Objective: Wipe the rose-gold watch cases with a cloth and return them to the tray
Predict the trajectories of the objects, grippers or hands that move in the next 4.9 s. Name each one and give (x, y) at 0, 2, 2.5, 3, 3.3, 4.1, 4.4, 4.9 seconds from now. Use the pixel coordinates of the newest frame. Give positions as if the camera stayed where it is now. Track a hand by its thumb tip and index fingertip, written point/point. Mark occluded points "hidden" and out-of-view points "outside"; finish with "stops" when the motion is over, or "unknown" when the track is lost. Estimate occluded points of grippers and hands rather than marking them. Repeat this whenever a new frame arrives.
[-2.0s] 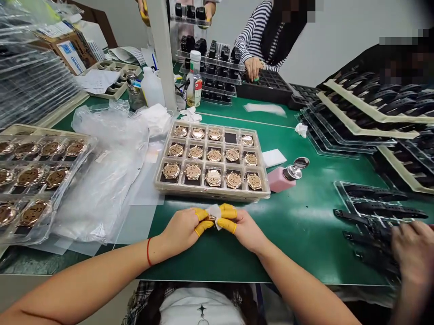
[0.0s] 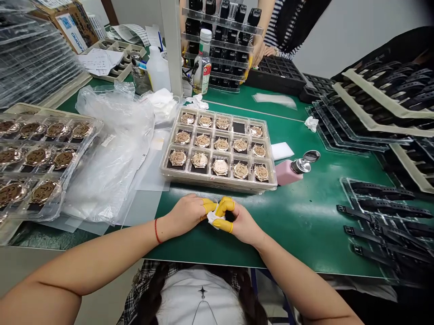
white wiping cloth: (214, 217) (270, 127) (233, 143) (246, 164) (255, 165) (247, 169) (258, 185) (258, 159)
rose-gold watch case: (212, 209) (249, 126) (223, 148) (239, 145) (248, 152) (237, 150) (243, 169) (246, 142)
right hand: (213, 222)/(220, 221) (285, 150)/(243, 166) (250, 149)/(242, 133) (250, 149)/(256, 140) (256, 140)/(249, 140) (250, 154)/(242, 145) (259, 172)/(253, 165) (255, 155)/(254, 145)

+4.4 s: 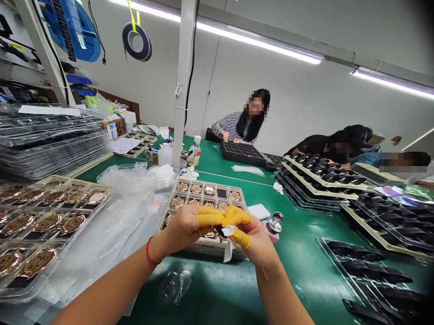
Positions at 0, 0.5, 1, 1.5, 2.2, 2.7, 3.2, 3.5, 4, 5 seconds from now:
white wiping cloth: (228, 239) (228, 222) (233, 222) (293, 197) (272, 197) (240, 218) (245, 210) (242, 217) (254, 224) (249, 232)
rose-gold watch case: (218, 228) (220, 212) (226, 220) (225, 185) (226, 188) stops
rose-gold watch case: (235, 196) (235, 196) (235, 196) (235, 196) (244, 188) (232, 217) (235, 213) (232, 217) stops
left hand: (217, 228)/(230, 225) (221, 218)/(226, 212) (228, 218)/(231, 226) (227, 182)/(226, 181) (247, 191)/(244, 191) (227, 220)/(228, 227) (232, 215)/(230, 220) (232, 221)/(232, 225) (239, 217)/(244, 216) (239, 219)/(242, 221)
right hand: (228, 231)/(224, 226) (227, 219)/(225, 213) (229, 213)/(227, 213) (296, 193)/(296, 189) (273, 194)/(271, 187) (239, 215)/(236, 213) (240, 204)/(240, 200) (239, 216)/(239, 207) (253, 215)/(243, 205) (244, 227)/(239, 217)

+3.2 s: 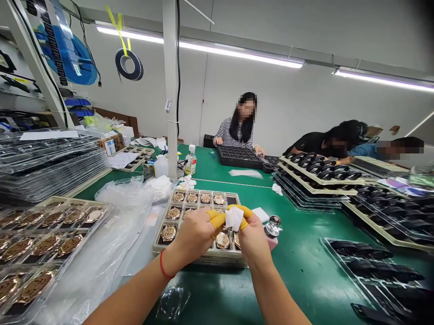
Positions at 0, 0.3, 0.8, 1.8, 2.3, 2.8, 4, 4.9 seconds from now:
white wiping cloth: (234, 218) (230, 226) (239, 232) (235, 241) (235, 226) (241, 240) (246, 230) (229, 223)
rose-gold watch case: (225, 221) (222, 226) (221, 224) (221, 225) (225, 216) (222, 228) (224, 218) (219, 214)
left hand: (222, 223)/(222, 229) (223, 230)/(223, 234) (227, 226)/(233, 223) (226, 228)/(230, 229) (227, 226)/(231, 218) (222, 228)/(230, 221) (222, 221)/(225, 211) (222, 212)/(221, 212)
right hand: (228, 212)/(229, 208) (227, 224)/(227, 216) (237, 223)/(230, 213) (229, 236)/(225, 226) (238, 223)/(228, 209) (235, 231)/(231, 217) (230, 223)/(228, 210) (226, 221)/(223, 210)

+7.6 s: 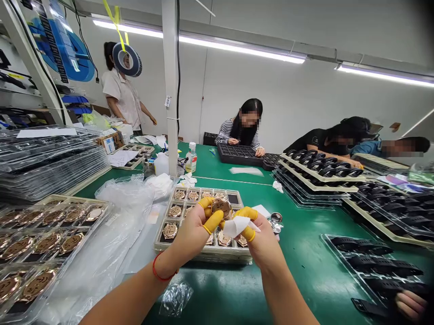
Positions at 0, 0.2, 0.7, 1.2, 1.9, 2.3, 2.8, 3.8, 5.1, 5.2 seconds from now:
white wiping cloth: (237, 227) (239, 226) (242, 226) (241, 221) (227, 228) (236, 238) (270, 200) (234, 215) (241, 217) (243, 218)
rose-gold watch case: (220, 209) (225, 215) (226, 226) (219, 207) (219, 218) (223, 221) (229, 188) hidden (233, 198) (233, 198)
rose-gold watch case: (175, 210) (175, 210) (175, 210) (175, 210) (175, 210) (175, 210) (175, 210) (175, 206) (225, 212) (233, 219)
left hand: (227, 212)/(224, 202) (232, 223)/(235, 216) (228, 225)/(235, 225) (222, 207)/(222, 212) (214, 214)/(220, 213) (228, 224)/(230, 224) (233, 188)/(230, 185) (186, 208)/(183, 208) (233, 216)/(237, 214) (230, 220)/(235, 224)
right hand: (229, 225)/(233, 222) (228, 225)/(232, 215) (230, 226)/(231, 221) (233, 214)/(233, 211) (218, 224)/(220, 214) (228, 227)/(232, 221) (269, 193)/(267, 191) (228, 212)/(228, 205) (233, 211)/(230, 210) (237, 210)/(234, 217)

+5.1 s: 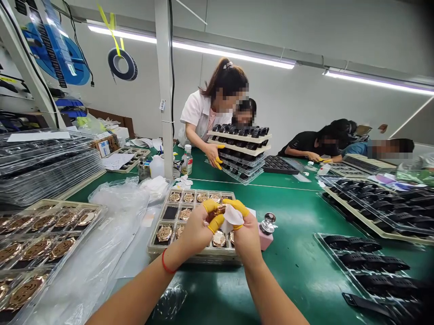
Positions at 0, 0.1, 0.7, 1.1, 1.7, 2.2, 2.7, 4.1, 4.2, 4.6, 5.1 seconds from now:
white wiping cloth: (233, 217) (235, 217) (234, 222) (232, 225) (234, 231) (235, 233) (231, 232) (248, 210) (246, 210) (222, 217) (221, 224)
rose-gold watch case: (217, 212) (225, 219) (221, 208) (215, 217) (219, 218) (221, 220) (217, 222) (224, 219) (224, 223) (212, 214) (212, 217)
left hand: (225, 217)/(229, 214) (223, 221)/(228, 224) (224, 215)/(225, 212) (218, 217)/(219, 216) (224, 220)/(230, 220) (225, 228)/(223, 234) (220, 226)/(224, 225) (229, 226)/(231, 223) (230, 228)/(231, 227) (227, 221)/(227, 212) (217, 218)/(224, 214)
right hand: (225, 211)/(222, 210) (228, 210)/(226, 217) (229, 213)/(225, 205) (220, 220)/(220, 217) (222, 225)/(221, 212) (227, 223)/(226, 219) (227, 219)/(220, 219) (252, 200)/(256, 193) (244, 204)/(247, 196) (232, 215)/(233, 200) (223, 217)/(222, 214)

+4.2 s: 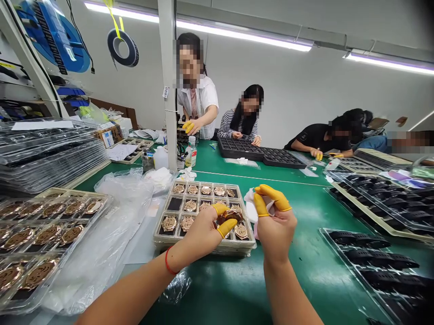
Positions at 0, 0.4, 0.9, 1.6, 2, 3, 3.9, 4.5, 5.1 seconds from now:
white wiping cloth: (254, 204) (228, 211) (227, 217) (235, 234) (232, 241) (226, 223) (229, 229) (226, 220) (222, 227)
rose-gold watch case: (230, 217) (219, 207) (218, 211) (217, 214) (216, 217) (222, 209) (218, 209) (220, 217) (219, 219)
left hand: (236, 221)/(237, 221) (234, 214)/(233, 205) (223, 211)/(230, 208) (228, 218)/(228, 215) (223, 221)/(225, 219) (232, 220)/(233, 220) (228, 217)/(229, 221) (224, 217)/(223, 223) (219, 214)/(220, 214)
right hand: (252, 198)/(255, 189) (239, 208)/(241, 194) (230, 211)/(228, 207) (233, 222)/(227, 213) (227, 227)/(227, 224) (228, 218)/(224, 206) (226, 221)/(220, 210) (226, 214)/(220, 208) (223, 223)/(220, 215)

